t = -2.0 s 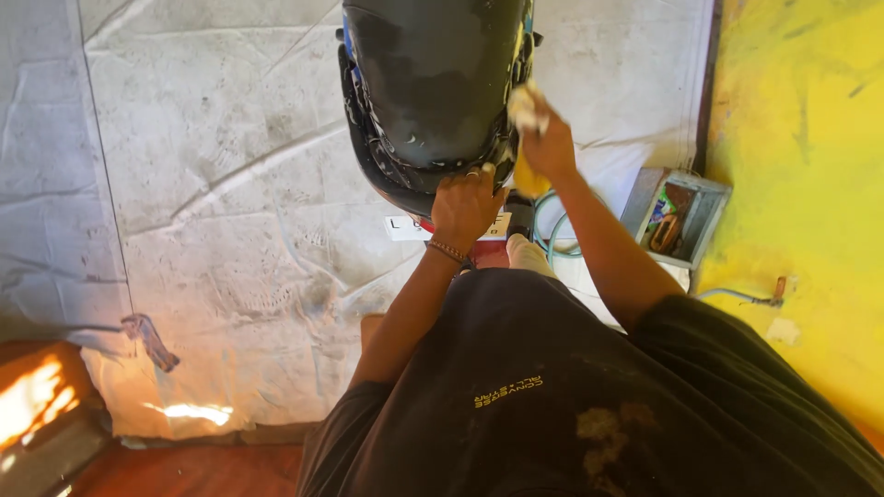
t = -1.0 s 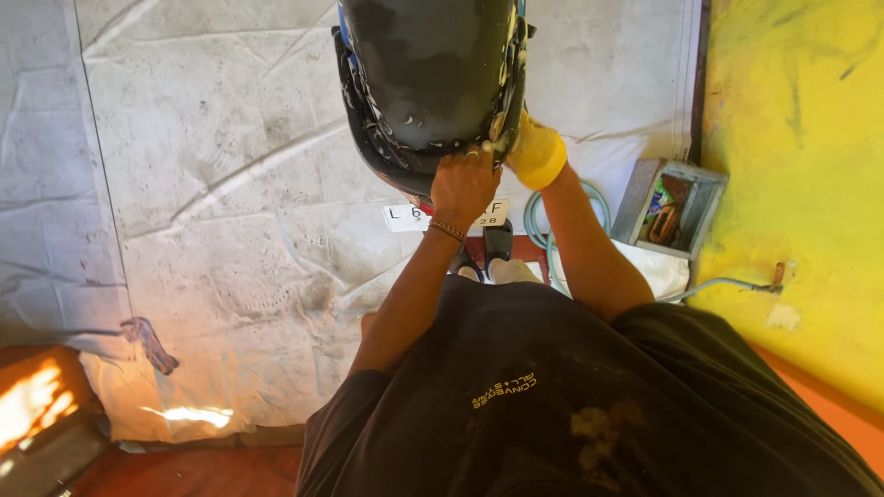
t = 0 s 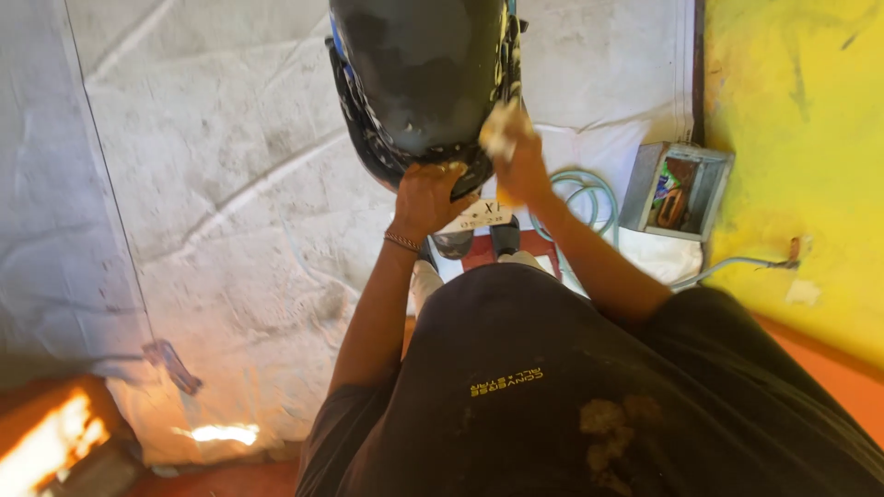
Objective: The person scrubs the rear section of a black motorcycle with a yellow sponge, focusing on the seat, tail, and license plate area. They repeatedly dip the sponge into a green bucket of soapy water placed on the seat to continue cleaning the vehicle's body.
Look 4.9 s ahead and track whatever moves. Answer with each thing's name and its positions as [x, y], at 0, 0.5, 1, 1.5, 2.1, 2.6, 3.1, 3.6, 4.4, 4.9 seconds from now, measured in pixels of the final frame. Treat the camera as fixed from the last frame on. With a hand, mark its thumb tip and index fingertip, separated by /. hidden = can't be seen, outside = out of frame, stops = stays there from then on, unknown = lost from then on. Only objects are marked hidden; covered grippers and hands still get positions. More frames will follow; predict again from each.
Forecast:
yellow sponge: [500, 141] [492, 198] [488, 210] [506, 148] [537, 148] [512, 203] [454, 212] [454, 220] [507, 174] [470, 168]
left hand: [473, 197]/[462, 166] [467, 194]/[463, 153] [448, 168]/[460, 149] [462, 151]/[465, 154] [466, 150]/[471, 159] [444, 169]/[460, 163] [436, 158]/[455, 151] [434, 161]/[453, 153] [412, 137]/[440, 136] [399, 116]/[421, 94]
right hand: [491, 144]/[496, 112] [523, 169]/[526, 148] [510, 161]/[507, 164] [500, 162]/[499, 150] [516, 175]/[548, 140] [529, 189]/[544, 189] [497, 197]/[488, 175] [475, 183]/[493, 201] [472, 180]/[488, 157] [446, 169]/[448, 150]

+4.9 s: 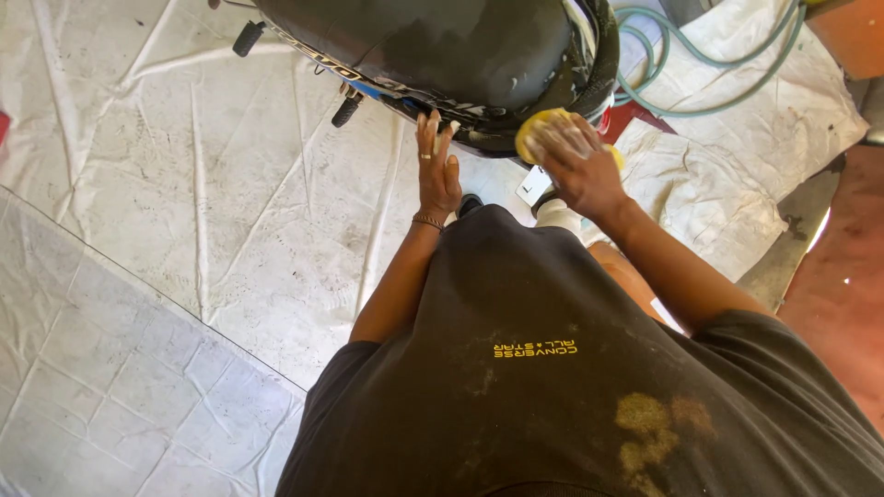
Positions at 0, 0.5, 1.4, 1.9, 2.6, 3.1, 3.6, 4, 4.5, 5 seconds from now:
yellow sponge: [550, 135] [547, 142] [435, 135] [424, 123] [431, 142] [445, 140] [514, 197] [528, 191] [546, 135] [495, 136]
left hand: [453, 153]/[454, 119] [439, 139]/[431, 108] [447, 130]/[414, 120] [434, 121]/[412, 103] [402, 123]/[415, 123] [413, 122]/[420, 127] [473, 164]/[488, 164] [487, 163]/[504, 158] [500, 164]/[493, 162] [527, 179]/[513, 167]
right hand: [531, 156]/[517, 140] [525, 162]/[525, 160] [531, 117]/[525, 101] [518, 121]/[522, 122] [519, 124]/[531, 138] [516, 126]/[528, 135] [518, 129]/[532, 138] [522, 154]/[522, 137] [556, 133]/[547, 98] [473, 155]/[468, 139]

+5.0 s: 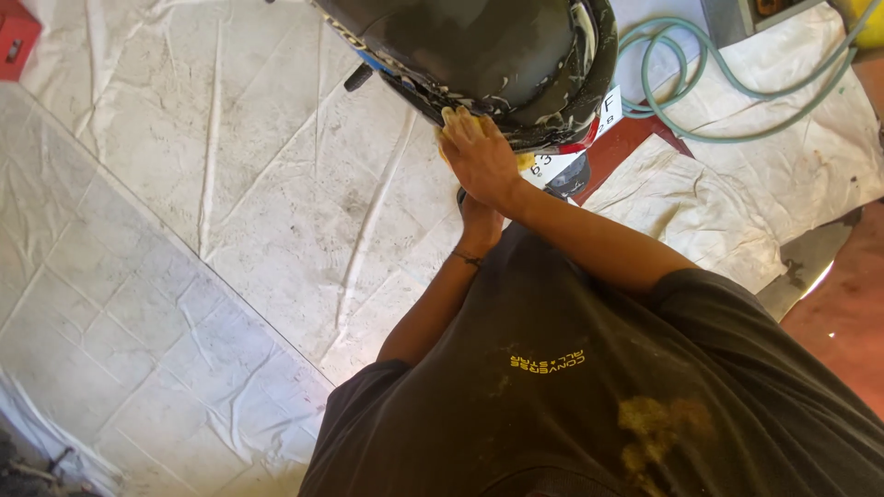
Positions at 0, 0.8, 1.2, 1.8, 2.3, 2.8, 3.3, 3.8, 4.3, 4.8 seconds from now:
yellow sponge: [470, 138] [484, 135] [538, 105] [537, 157] [542, 105] [534, 8] outside outside [541, 28] outside
left hand: [500, 185]/[491, 171] [411, 131]/[412, 117] [466, 151]/[464, 118] [521, 126]/[500, 88] [511, 96]/[496, 84] [528, 86]/[512, 73] [560, 63]/[526, 43] [544, 36]/[513, 30] [549, 33]/[518, 29] [561, 38]/[526, 39]
right hand: [446, 152]/[443, 135] [477, 152]/[467, 136] [538, 99]/[548, 50] [557, 121]/[561, 118] [535, 74]/[543, 75] [531, 31]/outside outside outside outside/[515, 9] [537, 9]/outside

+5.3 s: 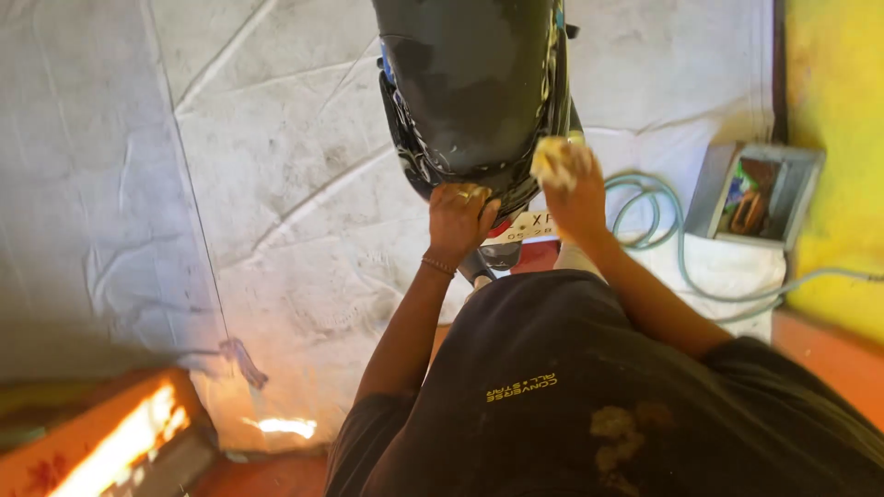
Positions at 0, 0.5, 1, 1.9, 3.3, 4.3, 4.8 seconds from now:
yellow sponge: [555, 162] [548, 198] [571, 181] [543, 220] [557, 235] [598, 221] [581, 228]
left hand: [500, 205]/[490, 189] [498, 184]/[491, 170] [504, 180]/[497, 174] [462, 160]/[458, 137] [415, 126]/[455, 130] [559, 235]/[567, 193] [586, 182]/[563, 162]
right hand: [538, 159]/[537, 149] [589, 136]/[578, 130] [578, 134]/[584, 130] [492, 212]/[489, 190] [502, 227]/[502, 221] [633, 200]/[625, 197] [603, 172]/[590, 184]

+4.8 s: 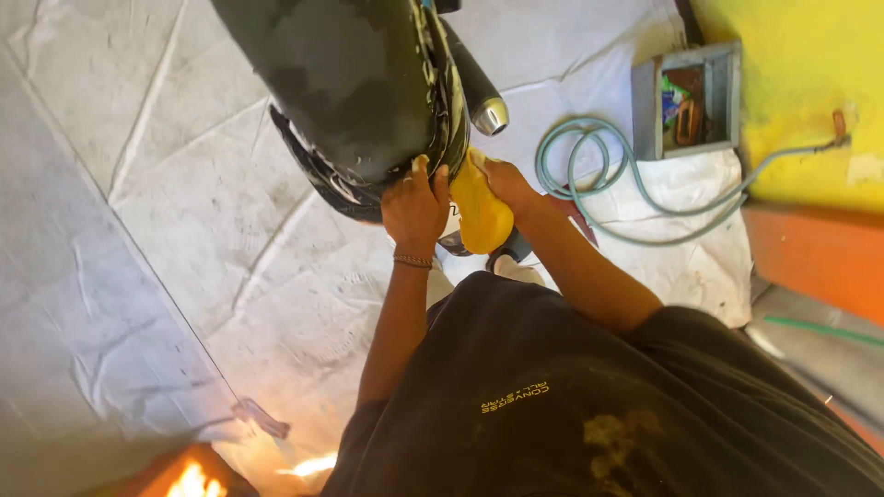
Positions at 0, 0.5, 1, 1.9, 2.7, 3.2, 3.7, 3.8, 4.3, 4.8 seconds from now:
yellow sponge: [479, 210] [479, 141] [470, 111] [448, 55] [443, 38] [471, 78] [485, 93] [469, 70] [498, 121] [504, 116]
left hand: [446, 171]/[421, 158] [462, 150]/[444, 146] [476, 149]/[454, 141] [532, 152]/[490, 129] [532, 144]/[495, 119] [533, 139]/[495, 116] [539, 133]/[499, 115] [541, 133]/[500, 116] [546, 126]/[507, 115] [543, 118]/[505, 117]
right hand: [474, 151]/[476, 163] [475, 138]/[478, 123] [461, 118]/[454, 98] [440, 50]/[444, 31] [429, 25]/[434, 6] [449, 46]/[453, 33] [463, 57]/[467, 52] [452, 33]/[457, 32] [485, 84]/[480, 93] [476, 78]/[480, 77]

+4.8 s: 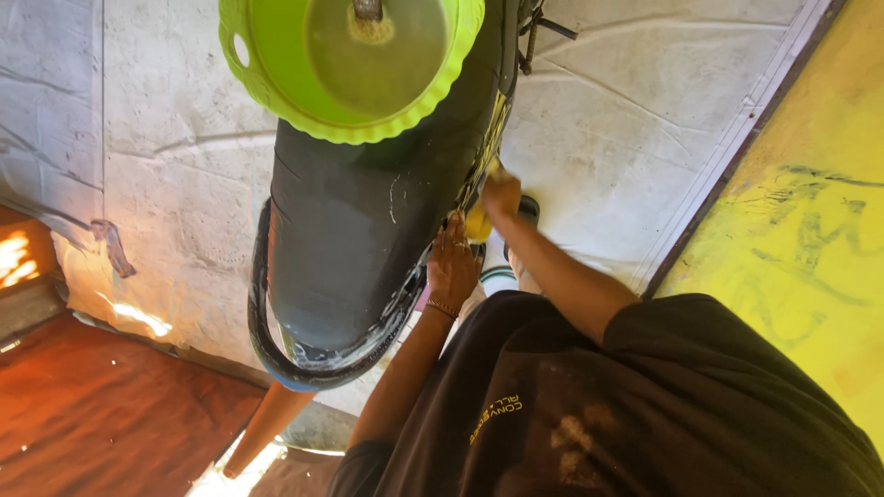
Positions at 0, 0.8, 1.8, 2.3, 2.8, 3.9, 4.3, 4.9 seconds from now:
yellow sponge: [479, 214] [501, 191] [473, 187] [471, 220] [462, 247] [469, 187] [429, 246] [451, 226]
left hand: [481, 257]/[462, 229] [481, 262]/[466, 234] [442, 286]/[436, 252] [437, 283]/[438, 250] [442, 284]/[443, 252] [420, 294]/[418, 272] [383, 282]/[380, 257] [384, 283]/[379, 252]
right hand: [490, 171]/[496, 171] [496, 178]/[497, 174] [493, 161]/[504, 153] [481, 185]/[483, 183] [464, 224]/[466, 217] [464, 191]/[475, 172] [429, 237]/[433, 218] [459, 205]/[473, 189]

